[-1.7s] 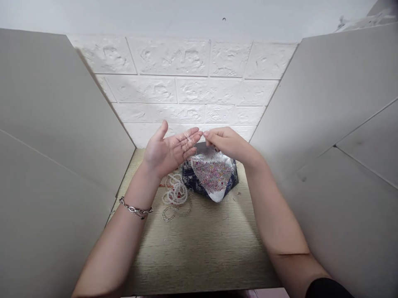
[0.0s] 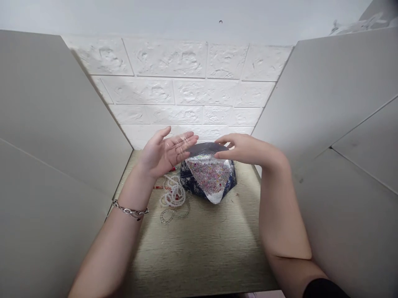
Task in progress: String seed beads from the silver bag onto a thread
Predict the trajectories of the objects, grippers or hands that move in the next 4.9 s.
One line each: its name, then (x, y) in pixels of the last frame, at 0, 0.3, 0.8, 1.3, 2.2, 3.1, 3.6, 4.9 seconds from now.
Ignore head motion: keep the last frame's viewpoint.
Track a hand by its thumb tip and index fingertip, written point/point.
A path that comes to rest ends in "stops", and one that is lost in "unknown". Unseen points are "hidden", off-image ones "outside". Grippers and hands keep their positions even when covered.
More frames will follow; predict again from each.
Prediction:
thread strung with white seed beads: (182, 147) (189, 165) (198, 173) (203, 172) (206, 171) stops
left hand: (173, 128)/(194, 134) (195, 146)/(198, 170) (184, 137)/(191, 147) (192, 143)/(196, 155) (179, 132)/(192, 139) (189, 139)/(196, 150) (182, 139)/(189, 149) (182, 137)/(194, 143)
right hand: (217, 155)/(214, 147) (200, 169)/(186, 167) (202, 161)/(199, 169) (220, 155)/(219, 160) (220, 133)/(219, 142) (215, 117)/(210, 113) (201, 143)/(200, 156) (216, 125)/(210, 134)

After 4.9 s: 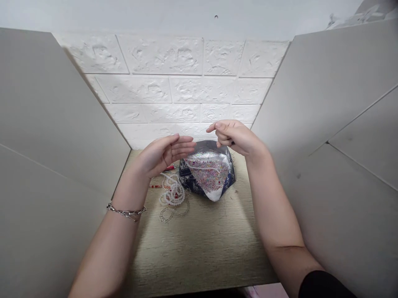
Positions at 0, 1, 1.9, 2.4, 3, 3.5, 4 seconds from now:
thread strung with white seed beads: (204, 168) (206, 169) (210, 171) (212, 174) (210, 168) stops
left hand: (180, 135)/(191, 141) (170, 130)/(177, 138) (174, 140)/(196, 155) (181, 133)/(194, 142) (200, 187)/(206, 144) (178, 140)/(177, 135) (198, 172)/(194, 176)
right hand: (213, 123)/(208, 132) (229, 116)/(224, 120) (173, 172)/(176, 181) (185, 177)/(172, 154) (223, 107)/(232, 124) (300, 94)/(284, 107) (284, 91)/(260, 103)

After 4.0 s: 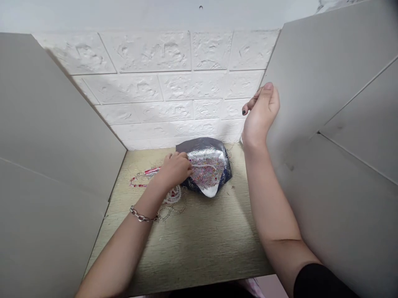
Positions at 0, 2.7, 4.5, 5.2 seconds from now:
thread strung with white seed beads: (203, 166) (200, 167) (195, 141) (181, 139)
left hand: (193, 170)/(190, 174) (83, 123)/(91, 121) (193, 140)/(195, 146) (186, 110)/(185, 114)
right hand: (273, 82)/(250, 96) (218, 105)/(219, 120) outside/(271, 13) (219, 145)/(203, 144)

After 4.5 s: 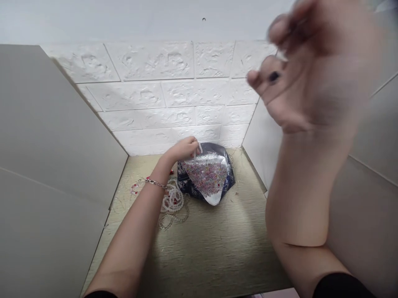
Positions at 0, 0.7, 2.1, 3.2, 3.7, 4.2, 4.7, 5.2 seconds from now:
thread strung with white seed beads: (200, 148) (184, 145) (190, 154) (183, 167) (195, 153) (202, 151) (200, 157) (205, 162)
left hand: (196, 145)/(198, 151) (190, 117)/(189, 121) (183, 162)/(183, 165) (187, 120)/(187, 128) (186, 126)/(187, 138) (201, 137)/(196, 147) (195, 128)/(195, 140) (193, 128)/(193, 141)
right hand: outside/(281, 26) (222, 151)/(206, 150) (207, 115)/(210, 126) (195, 147)/(196, 153) (197, 133)/(192, 142) (200, 134)/(195, 143) (193, 139)/(194, 146) (203, 151)/(199, 155)

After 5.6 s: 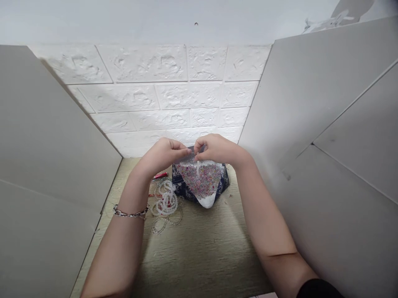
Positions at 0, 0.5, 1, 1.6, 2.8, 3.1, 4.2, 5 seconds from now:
thread strung with white seed beads: (198, 168) (199, 171) (201, 168) (209, 167) (191, 155) (189, 153) (198, 149) (174, 158)
left hand: (193, 152)/(189, 160) (192, 158)/(186, 167) (191, 153)/(188, 162) (192, 153)/(182, 163) (166, 134)/(167, 136) (157, 132)/(157, 134) (143, 128)/(139, 130) (168, 133)/(169, 137)
right hand: (199, 158)/(197, 157) (198, 160)/(191, 154) (193, 153)/(193, 158) (195, 154)/(192, 157) (199, 168)/(194, 171) (196, 162)/(194, 163) (201, 151)/(205, 153) (201, 170)/(193, 165)

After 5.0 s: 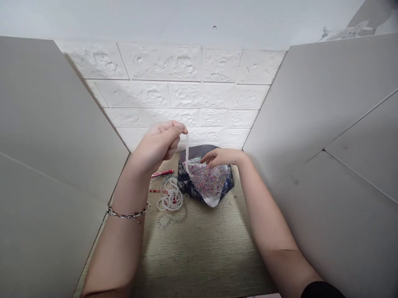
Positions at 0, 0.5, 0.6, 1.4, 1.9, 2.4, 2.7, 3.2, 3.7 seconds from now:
thread strung with white seed beads: (187, 154) (189, 151) (182, 152) (190, 147) (194, 145) (178, 155) (188, 155) (195, 147) (194, 144)
left hand: (183, 130)/(184, 134) (184, 126)/(185, 130) (182, 126)/(184, 130) (154, 127)/(156, 129) (151, 129)/(151, 130) (169, 126)/(170, 130) (180, 131)/(185, 133) (185, 130)/(193, 130) (200, 137)/(205, 141)
right hand: (208, 168)/(200, 164) (203, 173)/(199, 174) (201, 173)/(191, 169) (200, 151)/(203, 159) (208, 157)/(205, 157) (200, 167)/(195, 167) (189, 169)/(190, 172) (210, 160)/(207, 161) (196, 147)/(192, 154)

